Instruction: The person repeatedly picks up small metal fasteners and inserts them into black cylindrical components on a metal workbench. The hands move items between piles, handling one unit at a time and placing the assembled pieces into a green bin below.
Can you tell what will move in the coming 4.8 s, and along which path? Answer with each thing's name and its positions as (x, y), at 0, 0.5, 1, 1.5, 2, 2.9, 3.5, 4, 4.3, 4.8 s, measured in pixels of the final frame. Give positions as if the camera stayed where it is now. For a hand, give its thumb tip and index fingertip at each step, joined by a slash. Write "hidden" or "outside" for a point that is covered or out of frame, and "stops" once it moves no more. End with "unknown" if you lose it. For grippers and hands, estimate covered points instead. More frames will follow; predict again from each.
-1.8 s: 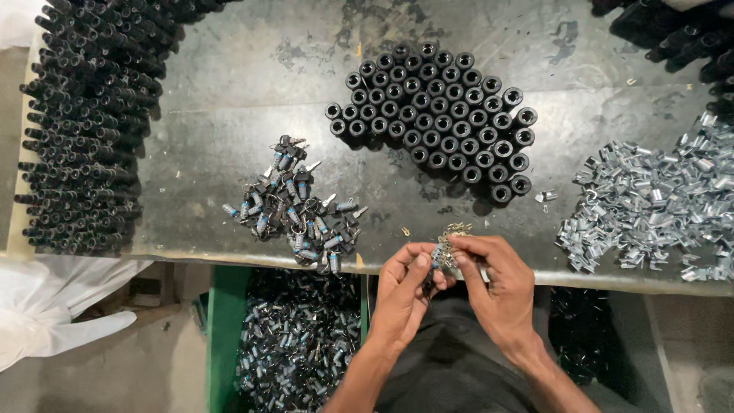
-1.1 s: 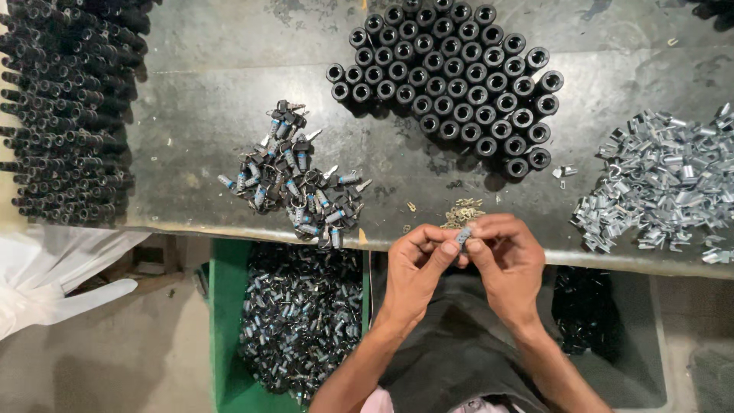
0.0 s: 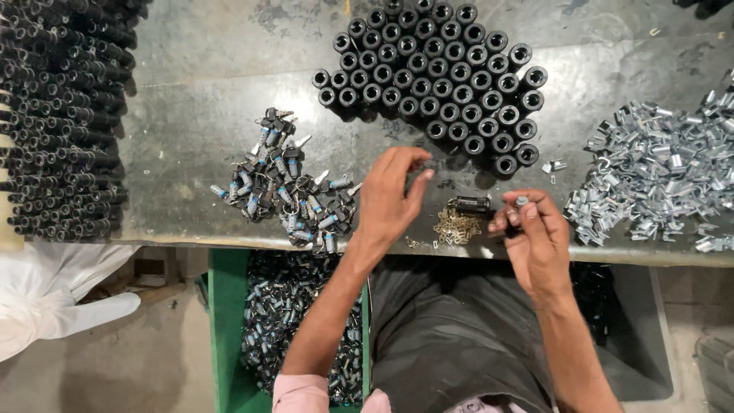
black cylindrical lock housing: (471, 205) (471, 205) (471, 205) (471, 205) (474, 203) (431, 230) (420, 208) (462, 227) (458, 228) (430, 228)
black cylindrical lock housing: (437, 131) (448, 194) (469, 218) (517, 304) hidden hidden hidden hidden hidden hidden
lock barrel with key: (518, 208) (475, 214) (494, 238) hidden hidden hidden hidden hidden hidden hidden
small silver metal clip: hidden (514, 196) (514, 196) (514, 196) (496, 185) hidden hidden hidden hidden hidden
left hand: (427, 175)/(424, 157) (442, 209)/(445, 179) (463, 239)/(472, 220) (495, 302)/(499, 248) (470, 218)/(470, 190) (433, 238)/(433, 211) (422, 216)/(416, 191) (457, 242)/(465, 206) (452, 236)/(459, 212) (434, 233)/(435, 208)
right hand: (528, 206)/(511, 200) (483, 224)/(470, 198) (468, 247)/(478, 232) (544, 286)/(535, 270) (508, 199)/(507, 179) (453, 259)/(452, 228) (457, 229)/(453, 200) (500, 235)/(496, 218) (477, 232)/(476, 218) (450, 252)/(443, 225)

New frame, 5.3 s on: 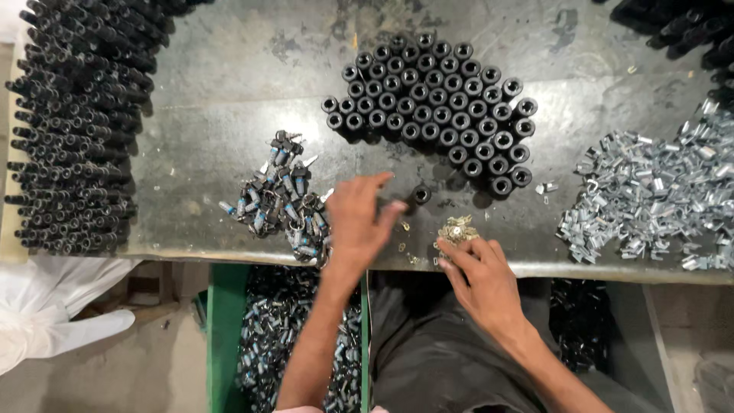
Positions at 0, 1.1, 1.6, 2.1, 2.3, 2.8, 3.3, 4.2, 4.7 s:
black cylindrical lock housing: (419, 197) (419, 197) (419, 197) (437, 235) (440, 242) (457, 257) hidden hidden hidden
lock barrel with key: hidden (428, 251) (467, 252) (458, 238) (455, 251) (479, 257) hidden hidden hidden
lock barrel with key: hidden hidden hidden hidden hidden hidden hidden (403, 248) (445, 247)
left hand: (402, 206)/(387, 178) (421, 252)/(428, 245) (451, 249)/(436, 235) (431, 243)/(445, 210) (432, 245)/(450, 220) (453, 260)/(460, 228) (327, 241)/(320, 232) (396, 244)/(401, 228) (438, 254)/(439, 239)
right hand: (442, 264)/(440, 242) (446, 253)/(453, 244) (477, 248)/(462, 241) (465, 249)/(456, 224) (455, 258)/(451, 240) (463, 263)/(468, 249) (598, 335)/(610, 328) (431, 255)/(437, 247) (456, 256)/(465, 247)

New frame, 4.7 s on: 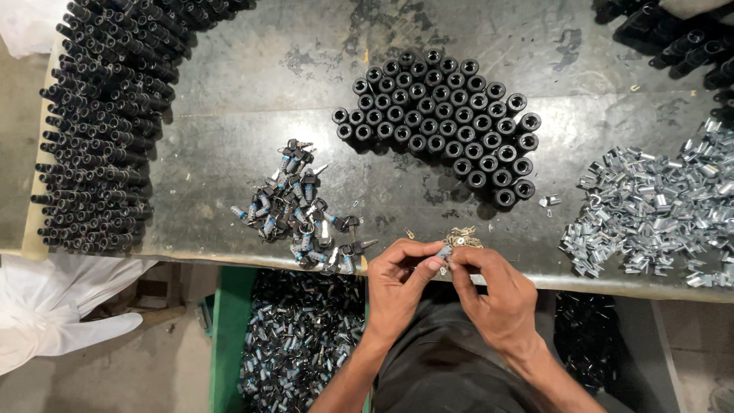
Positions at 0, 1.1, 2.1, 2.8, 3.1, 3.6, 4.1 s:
black cylindrical lock housing: (477, 179) (477, 179) (477, 179) (478, 183) (467, 232) (462, 254) (466, 264)
lock barrel with key: (443, 255) (482, 254) (487, 250) (544, 241) (494, 240) (480, 265) (483, 262)
left hand: (436, 261)/(438, 247) (475, 257)/(478, 245) (481, 255)/(482, 242) (482, 195)/(478, 188) (473, 243)/(473, 215) (453, 256)/(464, 235) (462, 277)/(470, 244)
right hand: (453, 263)/(461, 254) (492, 258)/(503, 254) (495, 256)/(508, 255) (545, 244)/(528, 236) (502, 255)/(489, 231) (476, 272)/(474, 257) (472, 275)/(471, 257)

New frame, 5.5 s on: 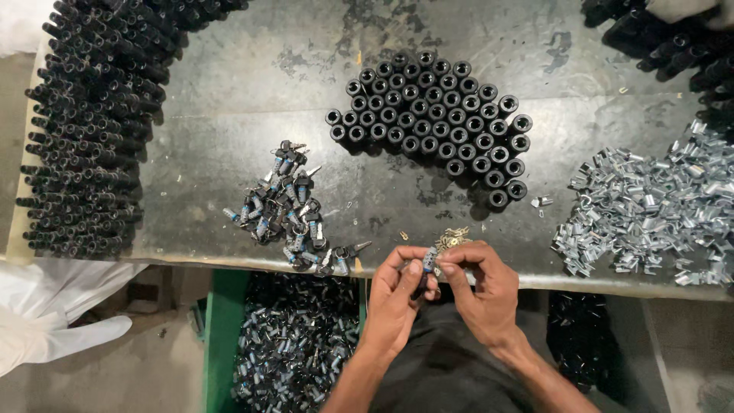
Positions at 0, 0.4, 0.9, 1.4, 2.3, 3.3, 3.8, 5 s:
black cylindrical lock housing: (455, 168) (455, 168) (462, 171) (450, 244) (471, 284) hidden hidden hidden
black cylindrical lock housing: (411, 143) (411, 143) (411, 143) (411, 143) (411, 143) (411, 143) (411, 143) (429, 215)
lock barrel with key: (429, 262) (440, 257) (505, 247) (464, 251) hidden hidden hidden hidden
lock barrel with key: hidden hidden hidden hidden hidden (349, 240) (400, 260) (472, 230)
left hand: (416, 261)/(427, 256) (433, 263)/(439, 255) (467, 183)/(462, 173) (443, 250)/(461, 226) (455, 292)/(478, 251) (349, 240)/(343, 235) (391, 255)/(400, 250) (435, 222)/(434, 196)
right hand: (448, 265)/(452, 258) (450, 260)/(456, 248) (508, 242)/(500, 233) (467, 261)/(466, 241) (486, 304)/(480, 284) (401, 289)/(400, 261) (430, 265)/(429, 251) (473, 244)/(458, 229)

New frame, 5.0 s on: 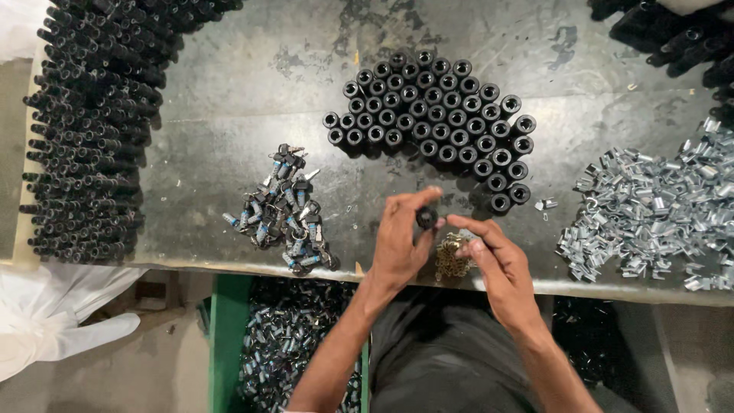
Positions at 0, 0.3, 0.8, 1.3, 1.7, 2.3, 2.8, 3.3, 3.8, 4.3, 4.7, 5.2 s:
black cylindrical lock housing: (425, 218) (430, 244) (434, 251) (422, 253) (419, 224) (384, 223) (402, 234) (405, 252) (414, 249) (444, 271) (430, 275) (426, 264)
lock barrel with key: (468, 237) (441, 247) (453, 258) (506, 265) (523, 261) (537, 269) (537, 269) (537, 269) (538, 261) (526, 267) (455, 270) (452, 263)
left hand: (431, 225)/(430, 199) (428, 249)/(445, 225) (431, 249)/(444, 231) (442, 259)/(448, 235) (428, 233)/(411, 220) (389, 233)/(388, 205) (399, 245)/(405, 215) (415, 256)/(416, 222) (422, 255)/(415, 234) (468, 276)/(464, 259) (461, 279)/(456, 261) (442, 268)/(440, 243)
right hand: (471, 248)/(456, 231) (450, 259)/(445, 244) (451, 259)/(449, 243) (488, 270)/(488, 254) (521, 272)/(518, 246) (405, 218)/(405, 204) (428, 238)/(422, 227) (435, 267)/(413, 237) (531, 269)/(537, 246) (524, 268)/(519, 253) (461, 268)/(447, 256) (460, 271)/(442, 246)

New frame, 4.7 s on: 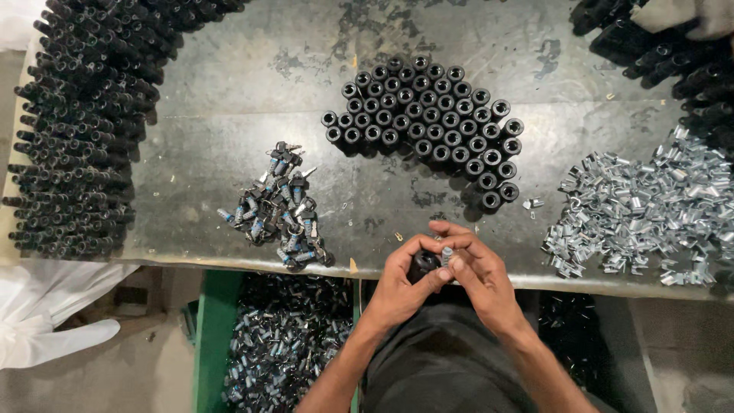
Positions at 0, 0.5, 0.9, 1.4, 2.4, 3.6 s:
black cylindrical lock housing: (423, 264) (420, 251) (439, 260) (457, 284) (464, 300) hidden
lock barrel with key: (447, 258) (444, 252) (455, 266) (487, 287) (489, 298) (365, 186)
left hand: (452, 270)/(447, 253) (434, 259)/(433, 234) (428, 263)/(441, 246) (449, 313)/(441, 258) (487, 322)/(478, 290) (333, 223)/(329, 209)
right hand: (452, 259)/(439, 248) (451, 262)/(434, 238) (445, 269)/(453, 256) (484, 283)/(471, 272) (483, 295)/(484, 285) (395, 287)/(395, 264)

